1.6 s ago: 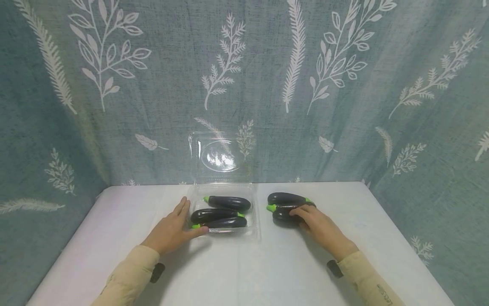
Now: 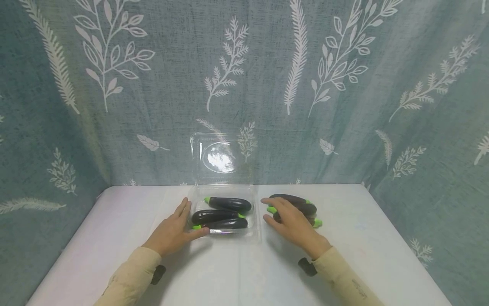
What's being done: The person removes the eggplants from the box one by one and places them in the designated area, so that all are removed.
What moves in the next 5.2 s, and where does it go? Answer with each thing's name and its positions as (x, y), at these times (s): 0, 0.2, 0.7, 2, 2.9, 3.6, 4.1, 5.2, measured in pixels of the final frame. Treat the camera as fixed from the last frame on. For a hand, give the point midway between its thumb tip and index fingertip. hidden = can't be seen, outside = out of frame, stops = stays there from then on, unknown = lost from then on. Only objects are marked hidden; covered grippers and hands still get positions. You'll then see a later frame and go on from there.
dark purple eggplant with green stem: (229, 204) (229, 204) (229, 204) (229, 204) (227, 203) (227, 203) (227, 202) (246, 203)
right hand: (257, 208) (250, 206) (236, 200) (223, 198) (224, 204) (224, 203) (226, 201) (250, 207)

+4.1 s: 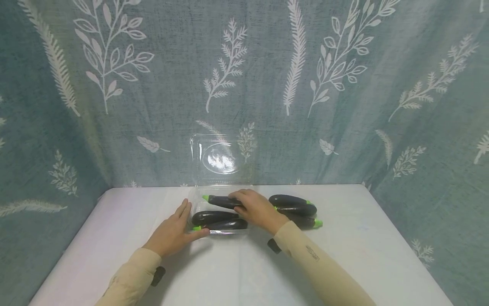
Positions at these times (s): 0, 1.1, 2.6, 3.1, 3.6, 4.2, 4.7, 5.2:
dark purple eggplant with green stem: (226, 202) (245, 203) (291, 218) (296, 233) (300, 238) (298, 242) (298, 234) (298, 234)
right hand: (226, 202) (249, 207) (294, 222) (299, 232) (300, 235) (302, 234) (300, 231) (296, 227)

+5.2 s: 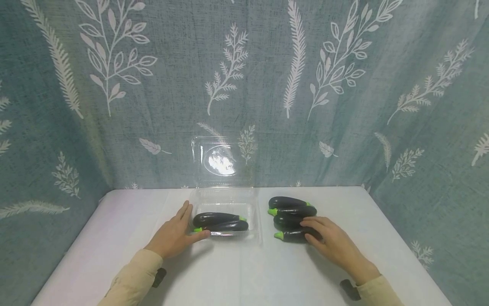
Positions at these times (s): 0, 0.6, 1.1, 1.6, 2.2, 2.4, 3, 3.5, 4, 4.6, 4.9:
right hand: (296, 229) (276, 224) (257, 222) (240, 219) (223, 218) (220, 220) (219, 225) (220, 224) (221, 224) (224, 221) (225, 218)

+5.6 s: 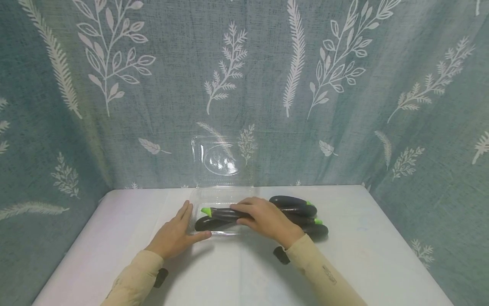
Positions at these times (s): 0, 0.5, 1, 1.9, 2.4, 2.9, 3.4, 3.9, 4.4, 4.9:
dark purple eggplant with green stem: (230, 214) (240, 218) (259, 225) (295, 232) (304, 243) (305, 251) stops
right hand: (228, 214) (239, 217) (257, 225) (290, 231) (300, 241) (302, 247) (304, 245) (303, 245) (302, 237) (293, 226)

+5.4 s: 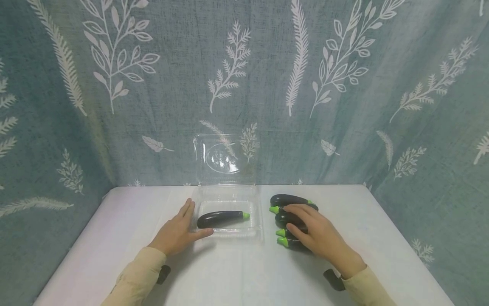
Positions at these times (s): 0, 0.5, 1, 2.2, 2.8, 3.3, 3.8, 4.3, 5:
right hand: (279, 216) (247, 218) (220, 220) (213, 199) (211, 205) (211, 214) (215, 220) (215, 221) (216, 215)

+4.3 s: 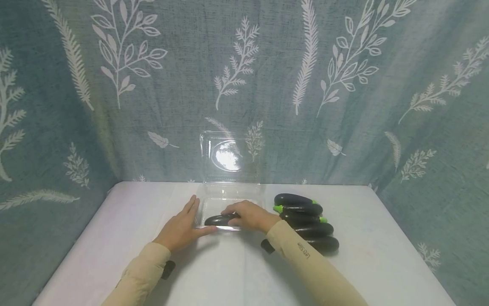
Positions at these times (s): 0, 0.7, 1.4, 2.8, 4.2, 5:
dark purple eggplant with green stem: (227, 218) (229, 214) (238, 209) (288, 221) (312, 257) (312, 258)
right hand: (219, 219) (220, 213) (230, 209) (279, 224) (301, 258) (304, 257)

